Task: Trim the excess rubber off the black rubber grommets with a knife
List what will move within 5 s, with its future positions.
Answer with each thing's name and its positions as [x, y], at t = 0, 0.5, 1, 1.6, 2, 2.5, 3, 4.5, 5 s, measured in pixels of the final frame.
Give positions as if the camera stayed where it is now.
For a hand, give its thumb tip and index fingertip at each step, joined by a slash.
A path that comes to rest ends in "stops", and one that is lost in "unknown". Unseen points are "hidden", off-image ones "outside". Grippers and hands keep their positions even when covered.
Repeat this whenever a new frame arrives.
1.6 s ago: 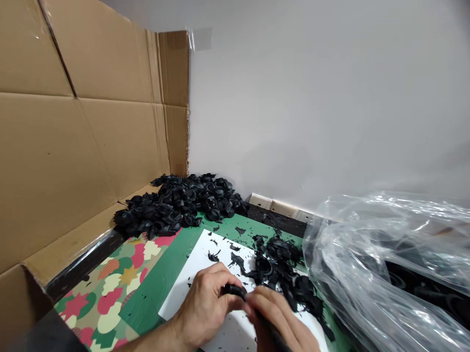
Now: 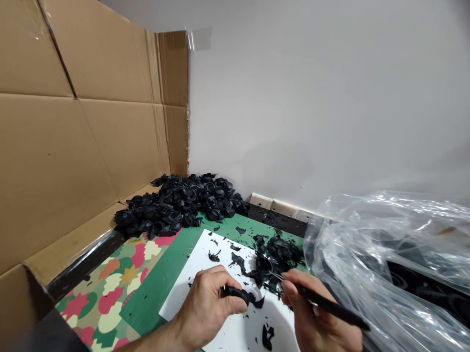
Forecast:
black rubber grommet: [234, 293] [236, 290] [235, 285] [242, 285] [242, 287] [237, 281] [238, 287] [234, 293] [236, 299]
black-handled trimming knife: [322, 302] [308, 289] [259, 286] [272, 279] [268, 278] [266, 285] [271, 284] hidden hidden
left hand: [241, 303]/[245, 298] [244, 300]/[243, 289] [247, 301]/[245, 284] [245, 294]/[245, 277] [246, 283]/[241, 276] [251, 294]/[239, 273] [244, 292]/[243, 278] [234, 295]/[238, 288] [239, 300]/[244, 295]
right hand: [287, 284]/[285, 279] [289, 284]/[280, 294] [243, 290]/[242, 301] [256, 283]/[255, 301] [253, 282]/[249, 294] [244, 284]/[245, 295] [252, 287]/[252, 299] unknown

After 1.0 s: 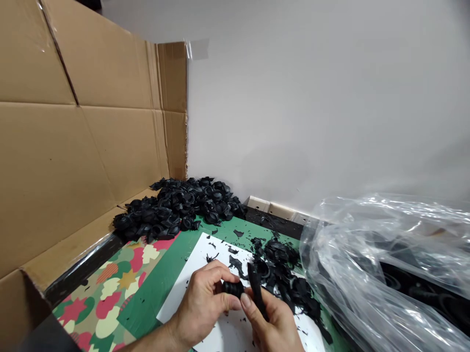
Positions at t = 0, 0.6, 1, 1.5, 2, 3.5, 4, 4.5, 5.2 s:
black rubber grommet: [233, 288] [239, 288] [239, 290] [235, 284] [235, 290] [231, 297] [233, 302] [233, 307] [232, 295]
black-handled trimming knife: [256, 288] [269, 282] [264, 281] [262, 288] [268, 287] hidden hidden [288, 310] [295, 287]
left hand: [244, 304]/[242, 287] [242, 297]/[242, 279] [243, 286]/[238, 280] [248, 297]/[237, 276] [241, 295]/[240, 281] [231, 298]/[236, 291] [236, 303]/[241, 298] [243, 308]/[244, 309] [234, 302]/[240, 291]
right hand: [240, 292]/[240, 305] [252, 286]/[253, 304] [250, 284]/[246, 298] [241, 287]/[243, 298] [249, 290]/[249, 302] unknown

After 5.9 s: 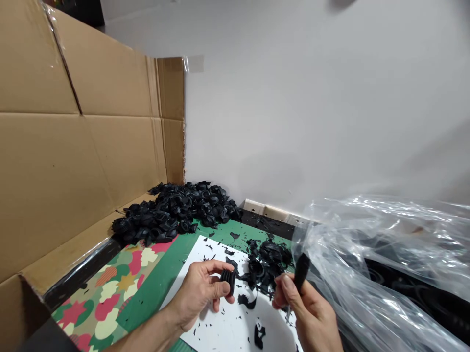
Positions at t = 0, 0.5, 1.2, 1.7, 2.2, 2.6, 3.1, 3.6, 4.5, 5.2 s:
black rubber grommet: [228, 282] [231, 276] [236, 279] [237, 282] [238, 284] [238, 284] [232, 287] [231, 288] [239, 289] [239, 290]
black-handled trimming knife: [298, 279] [274, 283] [277, 286] [273, 289] [273, 288] [273, 288] [266, 289] [263, 289] [286, 288] [279, 286]
left hand: [236, 284]/[233, 270] [229, 271]/[239, 278] [232, 273]/[245, 270] [234, 280]/[244, 268] [235, 282]/[246, 272] [237, 278]/[248, 277] [232, 266]/[235, 300] [232, 263]/[231, 297] [240, 305]/[237, 278] [241, 308]/[240, 279]
right hand: [282, 274]/[278, 294] [256, 283]/[252, 292] [258, 285]/[253, 294] [252, 290]/[251, 301] [252, 289]/[249, 297] [252, 289]/[250, 297] [248, 291]/[247, 295] [245, 293]/[242, 295] [264, 281]/[262, 287] [258, 285]/[256, 292]

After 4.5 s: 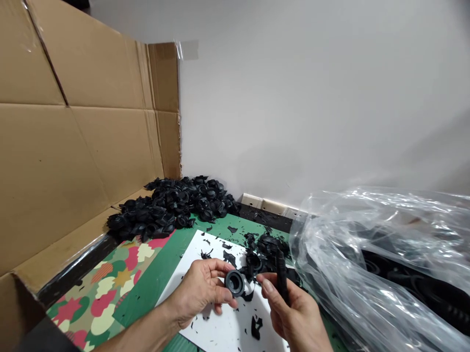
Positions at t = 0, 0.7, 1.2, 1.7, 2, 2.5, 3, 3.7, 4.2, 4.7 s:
black rubber grommet: [235, 284] [236, 285] [235, 285] [233, 285] [230, 287] [228, 287] [231, 287] [229, 287] stops
black-handled trimming knife: [282, 282] [276, 279] [271, 281] [267, 281] [260, 283] [253, 283] [254, 283] [254, 281] [251, 288] [247, 286]
left hand: [237, 300]/[234, 272] [237, 302]/[237, 273] [235, 303]/[234, 273] [235, 302]/[232, 274] [235, 307]/[231, 279] [239, 309]/[233, 280] [232, 302]/[232, 278] [231, 298]/[233, 279] [227, 295]/[232, 283] [218, 291]/[231, 291]
right hand: [260, 275]/[258, 281] [254, 279]/[252, 285] [251, 281]/[250, 291] [248, 282]/[248, 291] [240, 285]/[240, 292] [234, 289]/[235, 299] [236, 287]/[239, 300] [236, 287]/[239, 299] [237, 287]/[236, 298] [234, 287]/[234, 301]

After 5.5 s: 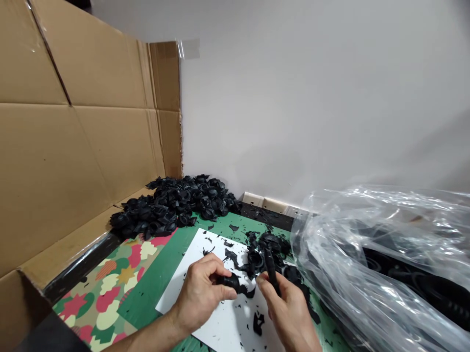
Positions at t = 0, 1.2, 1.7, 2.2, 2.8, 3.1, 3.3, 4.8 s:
black rubber grommet: [230, 283] [232, 281] [228, 278] [225, 275] [228, 280] [229, 280] [231, 285] [228, 262]
black-handled trimming knife: [272, 274] [256, 277] [281, 282] [294, 282] [289, 297] [284, 304] [281, 314] [318, 274]
left hand: [235, 294]/[233, 281] [240, 297]/[236, 272] [238, 291]/[232, 273] [234, 288]/[228, 269] [236, 295]/[230, 274] [237, 295]/[230, 273] [240, 302]/[231, 278] [236, 275]/[231, 257]
right hand: [261, 274]/[263, 290] [239, 277]/[236, 287] [268, 273]/[257, 280] [270, 275]/[267, 276] [252, 285]/[252, 284] [248, 287]/[247, 292] [257, 289]/[251, 291] [292, 264]/[285, 266]

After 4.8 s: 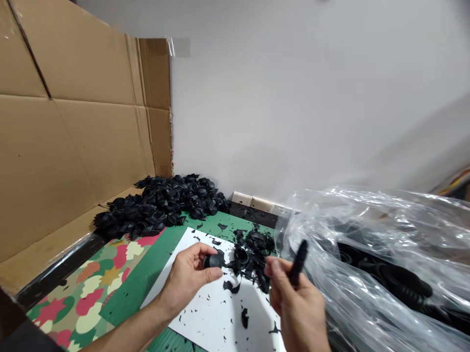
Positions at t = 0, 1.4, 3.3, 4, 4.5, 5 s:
black rubber grommet: [214, 261] [225, 247] [228, 284] [228, 288] [228, 290] [226, 286]
black-handled trimming knife: [296, 269] [284, 295] hidden hidden [307, 294] [270, 283]
left hand: [221, 273]/[216, 256] [226, 253]/[222, 248] [226, 290]/[234, 275] [227, 293]/[235, 281] [227, 296]/[234, 282] [225, 294]/[232, 278]
right hand: [273, 261]/[268, 262] [301, 301]/[285, 285] unknown

